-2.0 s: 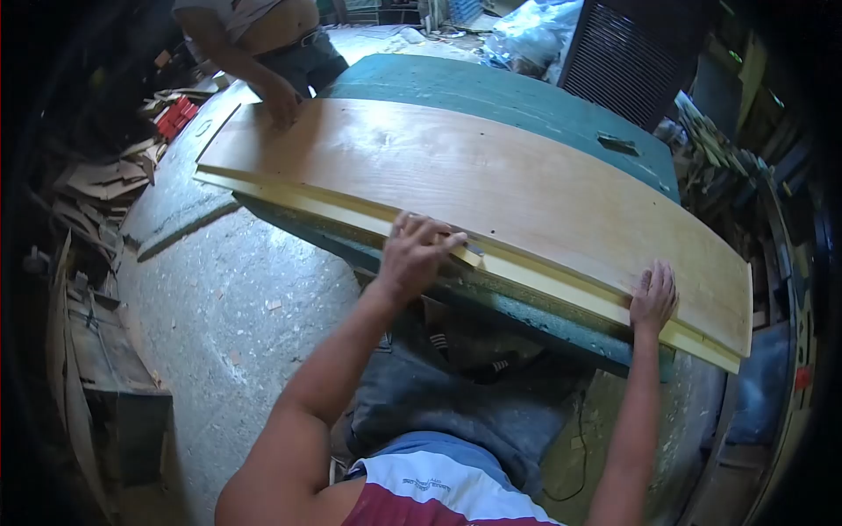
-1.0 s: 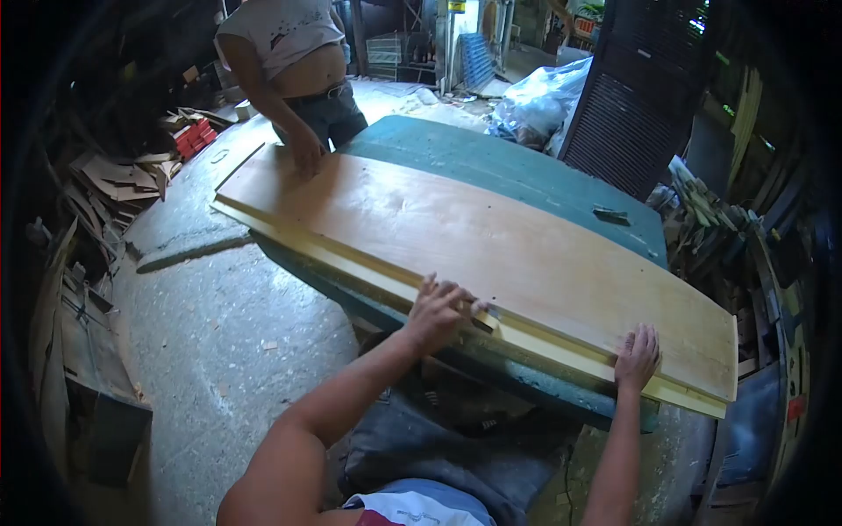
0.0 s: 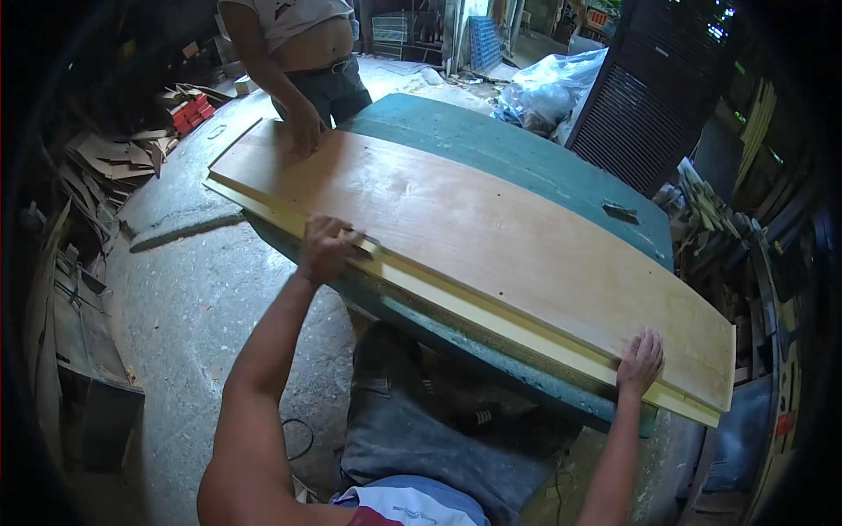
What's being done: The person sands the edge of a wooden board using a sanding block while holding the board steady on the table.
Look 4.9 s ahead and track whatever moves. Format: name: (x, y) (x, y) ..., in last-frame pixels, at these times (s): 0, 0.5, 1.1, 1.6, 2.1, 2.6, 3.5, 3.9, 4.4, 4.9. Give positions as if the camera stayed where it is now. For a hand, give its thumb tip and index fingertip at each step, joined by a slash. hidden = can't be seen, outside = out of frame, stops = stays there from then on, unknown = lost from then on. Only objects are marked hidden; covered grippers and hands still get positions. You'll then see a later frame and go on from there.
wooden sanding block with grey sandpaper: (355, 242) (358, 243) (367, 249) (327, 224) (406, 264) (362, 242) (406, 281) (474, 301) (434, 285) (439, 284)
left hand: (360, 250)/(365, 235) (360, 250)/(371, 237) (362, 251)/(373, 239) (322, 228)/(334, 216) (403, 266)/(416, 256) (365, 239)/(374, 231) (403, 277)/(416, 270) (466, 304)/(483, 293) (431, 290)/(445, 276) (441, 296)/(450, 276)

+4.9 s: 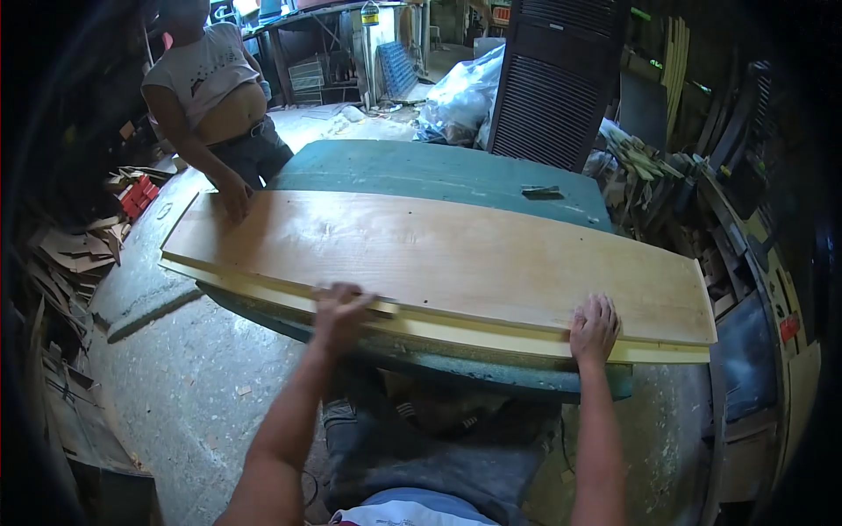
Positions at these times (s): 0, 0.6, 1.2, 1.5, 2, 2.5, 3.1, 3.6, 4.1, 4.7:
wooden sanding block with grey sandpaper: (368, 308) (407, 315) (303, 306) (338, 309) (379, 396) (345, 379) (379, 313) (467, 323) (405, 312) (463, 322)
left hand: (374, 318)/(375, 298) (402, 313)/(414, 306) (305, 304)/(309, 292) (339, 310)/(346, 299) (376, 397)/(380, 379) (334, 375)/(341, 366) (377, 323)/(389, 304) (463, 331)/(481, 311) (402, 328)/(418, 304) (456, 331)/(472, 315)
right hand: (579, 310)/(594, 297) (584, 310)/(595, 294) (585, 309)/(597, 294) (584, 308)/(596, 293) (451, 370)/(461, 342) (502, 362)/(516, 335) (610, 303)/(626, 295) (600, 304)/(612, 298) stops

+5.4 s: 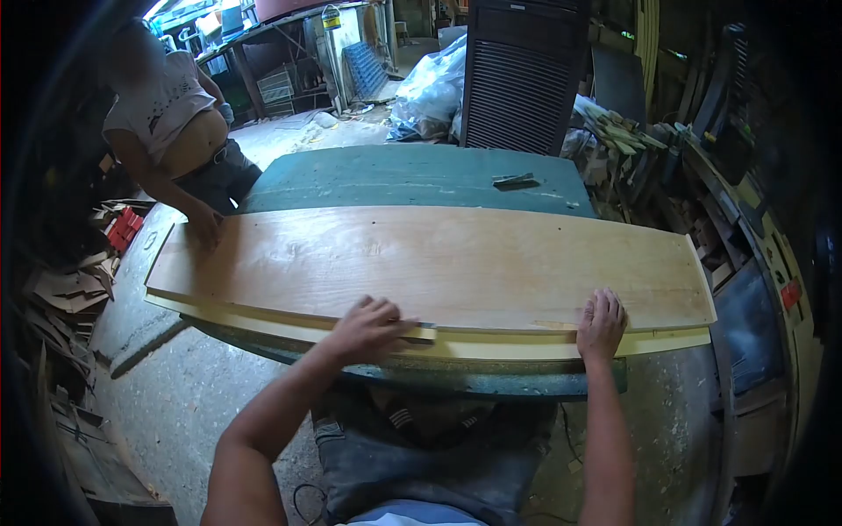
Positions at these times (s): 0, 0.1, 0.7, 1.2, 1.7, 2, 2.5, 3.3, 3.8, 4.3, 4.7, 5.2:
wooden sanding block with grey sandpaper: (401, 331) (396, 332) (412, 334) (516, 336) (530, 336) (466, 336) (561, 335) (573, 334) (312, 326) (336, 414) (353, 411) (423, 415)
left hand: (403, 346)/(418, 322) (398, 347)/(412, 323) (416, 347)/(428, 324) (507, 347)/(526, 326) (526, 348)/(543, 326) (462, 350)/(474, 329) (553, 345)/(567, 328) (564, 350)/(575, 326) (314, 333)/(315, 318) (320, 405)/(338, 399) (339, 398)/(355, 386) (425, 428)/(412, 411)
right hand: (589, 301)/(599, 292) (589, 301)/(599, 292) (599, 300)/(604, 293) (615, 303)/(611, 294) (616, 303)/(611, 294) (620, 305)/(613, 298) (625, 306)/(616, 292) (626, 307)/(614, 296) (619, 302)/(612, 297) (386, 370)/(389, 337) (577, 361)/(591, 346) (427, 419)/(418, 408)

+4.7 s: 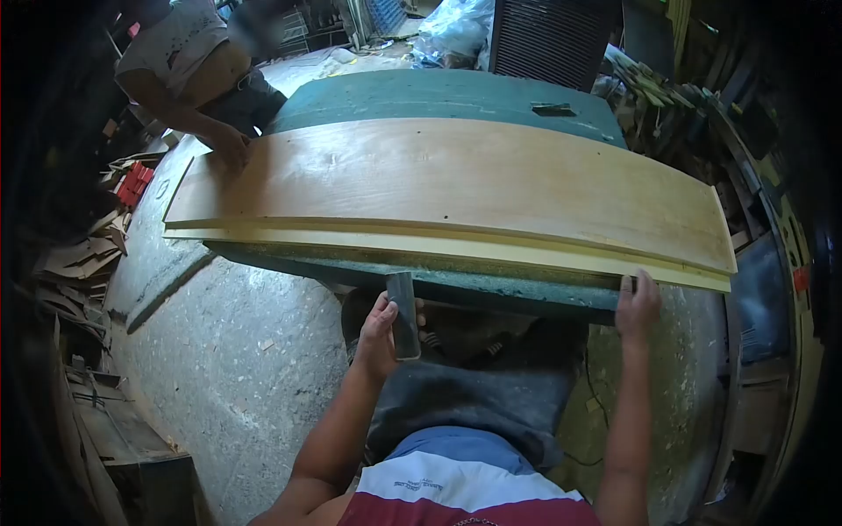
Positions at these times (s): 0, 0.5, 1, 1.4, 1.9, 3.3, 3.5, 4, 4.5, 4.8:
wooden sanding block with grey sandpaper: (403, 316) (482, 314) (494, 310) (433, 230) (418, 230) (417, 232) (417, 232) (519, 241) (470, 235) (604, 254)
left hand: (390, 301)/(404, 289) (480, 331)/(473, 307) (486, 325)/(485, 301) (426, 247)/(443, 227) (413, 249)/(426, 227) (420, 246)/(424, 232) (417, 248)/(427, 232) (512, 258)/(532, 239) (468, 257)/(486, 239) (593, 265)/(610, 252)
right hand: (617, 279)/(629, 266) (489, 315)/(475, 308) (493, 308)/(500, 303) (628, 223)/(647, 215) (624, 239)/(638, 228) (637, 225)/(642, 228) (635, 226)/(645, 223) (637, 225)/(650, 221) (644, 232)/(651, 228) (664, 233)/(661, 225)

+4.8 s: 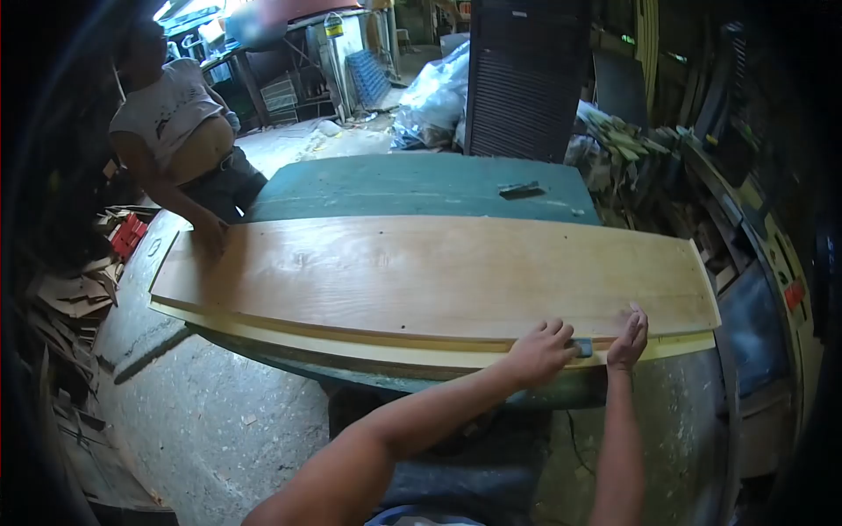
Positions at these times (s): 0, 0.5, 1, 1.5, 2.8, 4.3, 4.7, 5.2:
wooden sanding block with grey sandpaper: (568, 348) (451, 347) (480, 349) (484, 348) (445, 344) (534, 343) (421, 330) (527, 338)
left hand: (557, 361)/(575, 346) (449, 363)/(466, 347) (477, 365)/(492, 349) (480, 363)/(495, 348) (441, 360)/(453, 343) (527, 352)/(545, 331) (425, 343)/(428, 316) (516, 351)/(536, 325)
right hand: (636, 312)/(634, 302) (629, 310)/(627, 304) (626, 310)/(624, 308) (619, 310)/(621, 309) (616, 310)/(619, 311) (632, 314)/(626, 310) (625, 309)/(624, 311) (623, 310)/(622, 312)

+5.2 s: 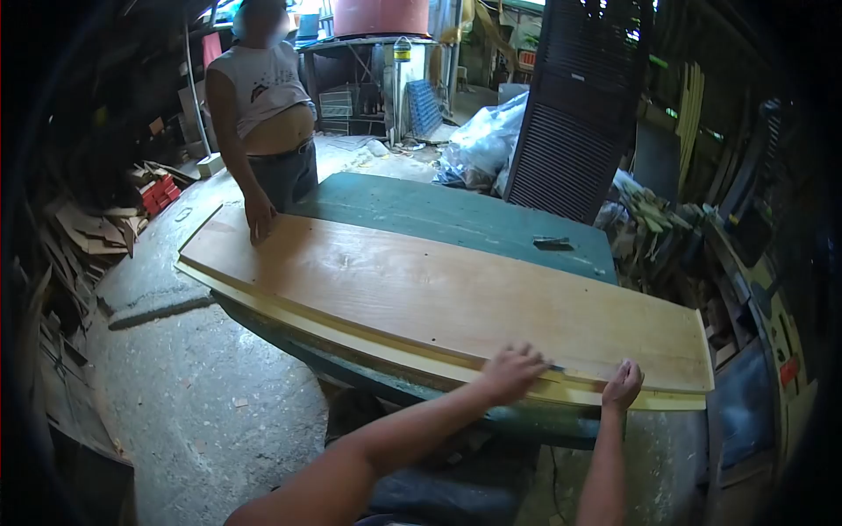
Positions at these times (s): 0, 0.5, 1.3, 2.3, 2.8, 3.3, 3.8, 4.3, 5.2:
wooden sanding block with grey sandpaper: (539, 370) (480, 330) (458, 313) (411, 350) (535, 376) (396, 344) (433, 353) (527, 374) (487, 367)
left hand: (528, 380)/(549, 359) (478, 337)/(490, 316) (457, 323)/(460, 302) (411, 360)/(422, 341) (527, 385)/(539, 364) (398, 358)/(405, 332) (430, 366)/(445, 341) (516, 383)/(528, 366) (475, 380)/(481, 369)
right hand: (626, 361)/(624, 363) (638, 404)/(645, 405) unknown

